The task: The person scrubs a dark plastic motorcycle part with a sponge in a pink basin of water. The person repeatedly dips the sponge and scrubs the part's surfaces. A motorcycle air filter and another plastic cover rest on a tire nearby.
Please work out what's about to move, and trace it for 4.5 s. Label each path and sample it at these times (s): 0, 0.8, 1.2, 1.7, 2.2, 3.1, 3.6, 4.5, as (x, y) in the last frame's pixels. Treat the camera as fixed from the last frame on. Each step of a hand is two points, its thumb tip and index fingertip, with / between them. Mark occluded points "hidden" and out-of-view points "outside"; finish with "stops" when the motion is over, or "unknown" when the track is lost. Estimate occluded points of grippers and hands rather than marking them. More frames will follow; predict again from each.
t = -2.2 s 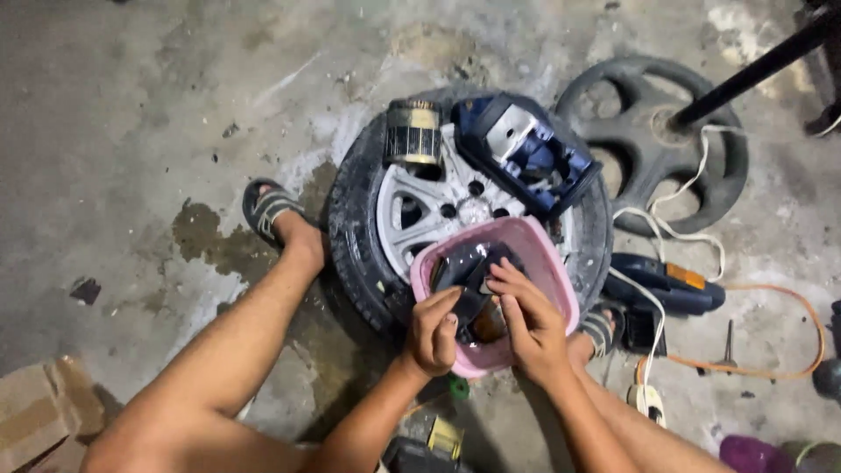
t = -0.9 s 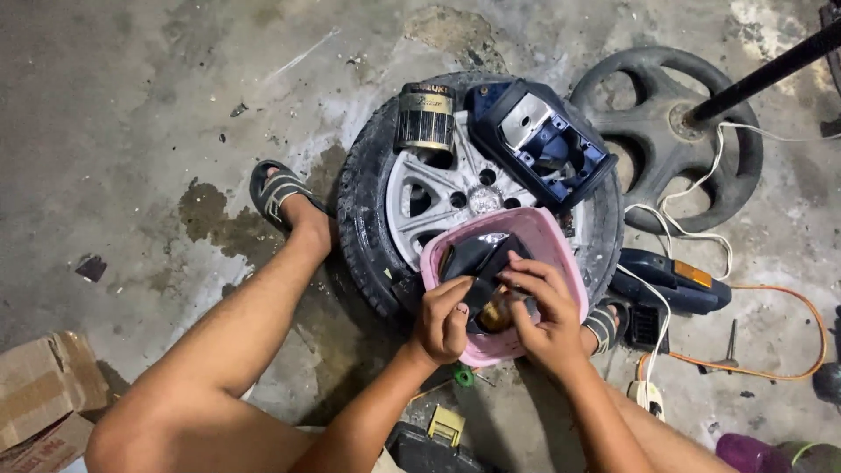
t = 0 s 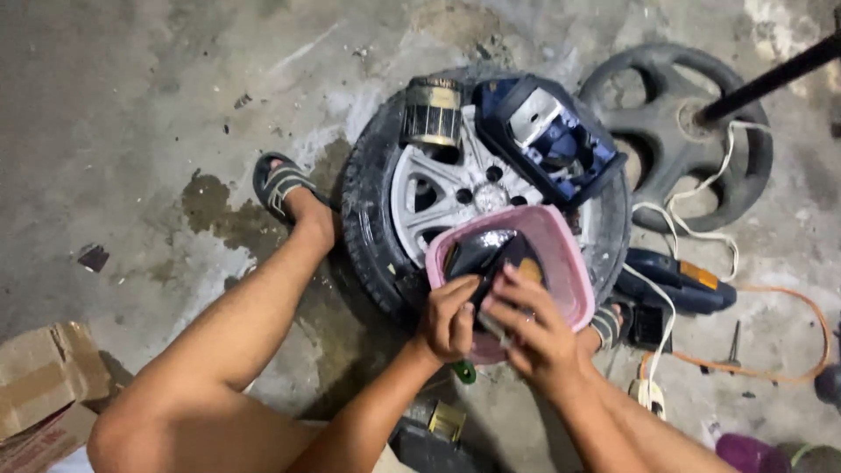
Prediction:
red and gray sanding pad: (491, 319) (495, 314) (488, 321) (516, 280) (497, 308) (514, 278) (530, 264) hidden
left hand: (468, 306)/(482, 281) (469, 308)/(484, 281) (471, 304)/(491, 293) (469, 308)/(486, 283) (471, 304)/(491, 296) (473, 304)/(483, 280) stops
right hand: (498, 327)/(488, 305) (504, 334)/(495, 311) (500, 349)/(483, 320) (531, 313)/(509, 290) (517, 334)/(492, 313) (512, 294)/(502, 288) (532, 277)/(528, 260) (527, 263)/(527, 237)

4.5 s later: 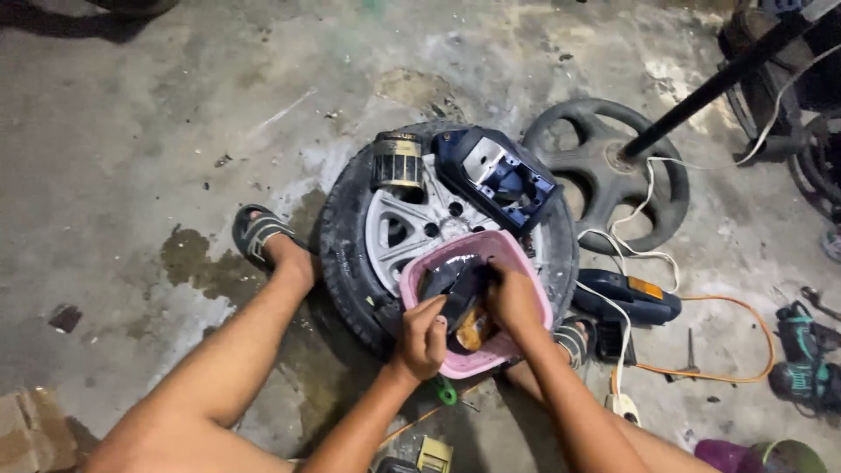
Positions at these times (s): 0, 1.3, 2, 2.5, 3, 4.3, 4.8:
red and gray sanding pad: hidden (465, 319) (471, 292) (489, 276) (469, 311) (507, 283) (478, 277)
right hand: (490, 283)/(487, 261) (469, 322)/(455, 312) (468, 303)/(463, 297) (498, 288)/(488, 279) (477, 312)/(459, 298) (505, 293)/(501, 280) (452, 275)/(457, 295)

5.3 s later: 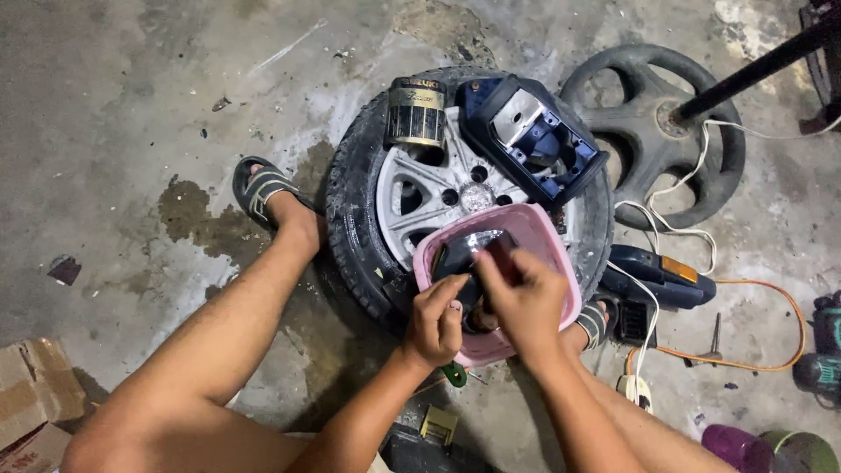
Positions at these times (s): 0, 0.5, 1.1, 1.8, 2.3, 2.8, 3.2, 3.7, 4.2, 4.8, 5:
dark plastic motorcycle part: (468, 263) (470, 263) (459, 264) (464, 264) (467, 264) (469, 260) (469, 267) (476, 265) (477, 268) (481, 272) (491, 276)
red and gray sanding pad: (502, 263) (513, 273) (476, 260) (483, 257) (496, 260) (488, 271) (495, 262) (507, 249) (507, 235) hidden hidden
left hand: (454, 301)/(472, 276) (453, 306)/(473, 279) (453, 301)/(471, 290) (453, 297)/(469, 280) (453, 302)/(476, 278) (452, 300)/(472, 274) (452, 300)/(472, 274) (451, 301)/(475, 276) (449, 301)/(468, 275) (460, 280)/(476, 257) (500, 291)/(491, 256)
right hand: (462, 257)/(479, 282) (492, 289)/(506, 273) (474, 303)/(478, 302) (483, 288)/(485, 298) (484, 297)/(484, 280) (482, 297)/(471, 282) (494, 288)/(483, 273) (514, 252)/(497, 255) (512, 237)/(502, 238) (491, 259)/(494, 249) (489, 267)/(497, 244)

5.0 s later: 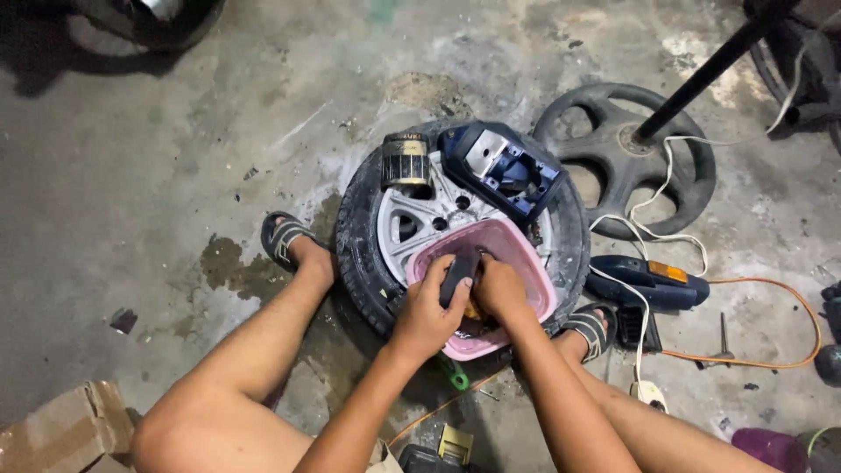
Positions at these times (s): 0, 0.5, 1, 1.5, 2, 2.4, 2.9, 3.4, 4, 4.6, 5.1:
red and gray sanding pad: hidden hidden hidden hidden hidden (487, 260) (484, 254) (480, 250) (475, 246) hidden hidden
left hand: (466, 282)/(458, 258) (451, 278)/(451, 243) (440, 290)/(456, 258) (452, 295)/(451, 267) (455, 297)/(454, 262) (453, 289)/(451, 259) (450, 289)/(451, 261) (453, 290)/(452, 261) (450, 285)/(450, 258) (452, 286)/(451, 255) (454, 293)/(452, 262)
right hand: (475, 281)/(481, 262) (503, 273)/(504, 259) (505, 281)/(508, 269) (499, 269)/(500, 264) (493, 270)/(489, 259) (492, 277)/(485, 256) (479, 278)/(472, 260) (492, 269)/(490, 262) (455, 277)/(450, 257) (493, 259)/(489, 265) (482, 263)/(479, 255)

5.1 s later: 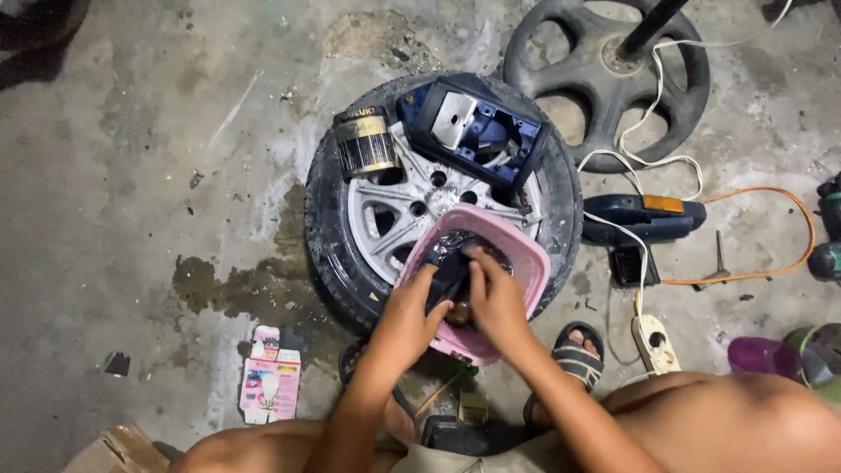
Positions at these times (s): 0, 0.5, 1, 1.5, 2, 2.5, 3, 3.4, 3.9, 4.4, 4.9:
left hand: (446, 305)/(438, 269) (445, 302)/(439, 267) (445, 301)/(433, 266) (451, 300)/(438, 265) (449, 300)/(436, 266) (445, 300)/(431, 263) (442, 288)/(428, 258) (447, 293)/(440, 267) stops
right hand: (471, 263)/(466, 250) (472, 257)/(463, 244) (476, 260)/(468, 250) (488, 242)/(479, 240) (469, 266)/(462, 256) (473, 250)/(466, 242) (458, 257)/(455, 247) (461, 255)/(455, 244) (446, 282)/(457, 245) (456, 298)/(465, 259) (450, 302)/(465, 253)

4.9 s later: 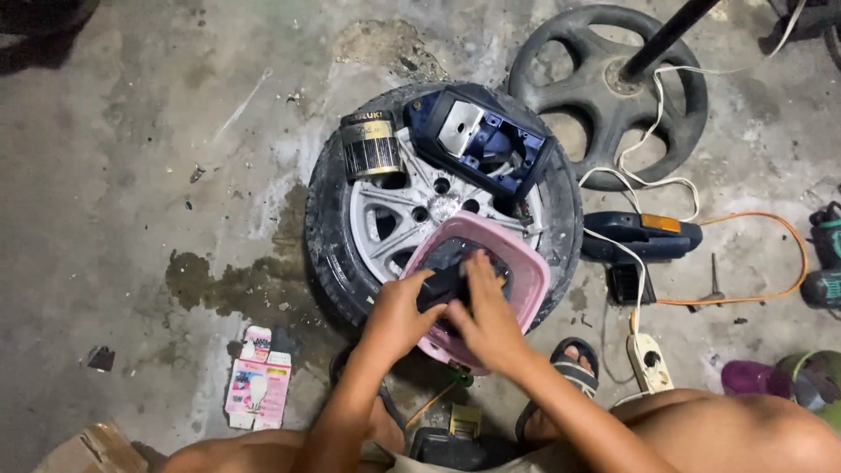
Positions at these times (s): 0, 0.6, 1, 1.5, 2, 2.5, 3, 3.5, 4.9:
red and gray sanding pad: (468, 264) (445, 274) (476, 263) (479, 257) (470, 266) (460, 275) hidden hidden (470, 271)
left hand: (442, 304)/(436, 276) (436, 308)/(434, 276) (442, 306)/(438, 280) (444, 307)/(438, 283) (438, 304)/(433, 280) (442, 309)/(435, 282) (449, 310)/(439, 283) (446, 320)/(448, 295) (444, 311)/(445, 288)
right hand: (449, 310)/(466, 262) (420, 357)/(436, 276) (453, 300)/(475, 259) (466, 281)/(480, 255) (438, 316)/(456, 263) (438, 328)/(457, 273) (444, 302)/(463, 265) (460, 281)/(480, 260) (448, 306)/(467, 269)

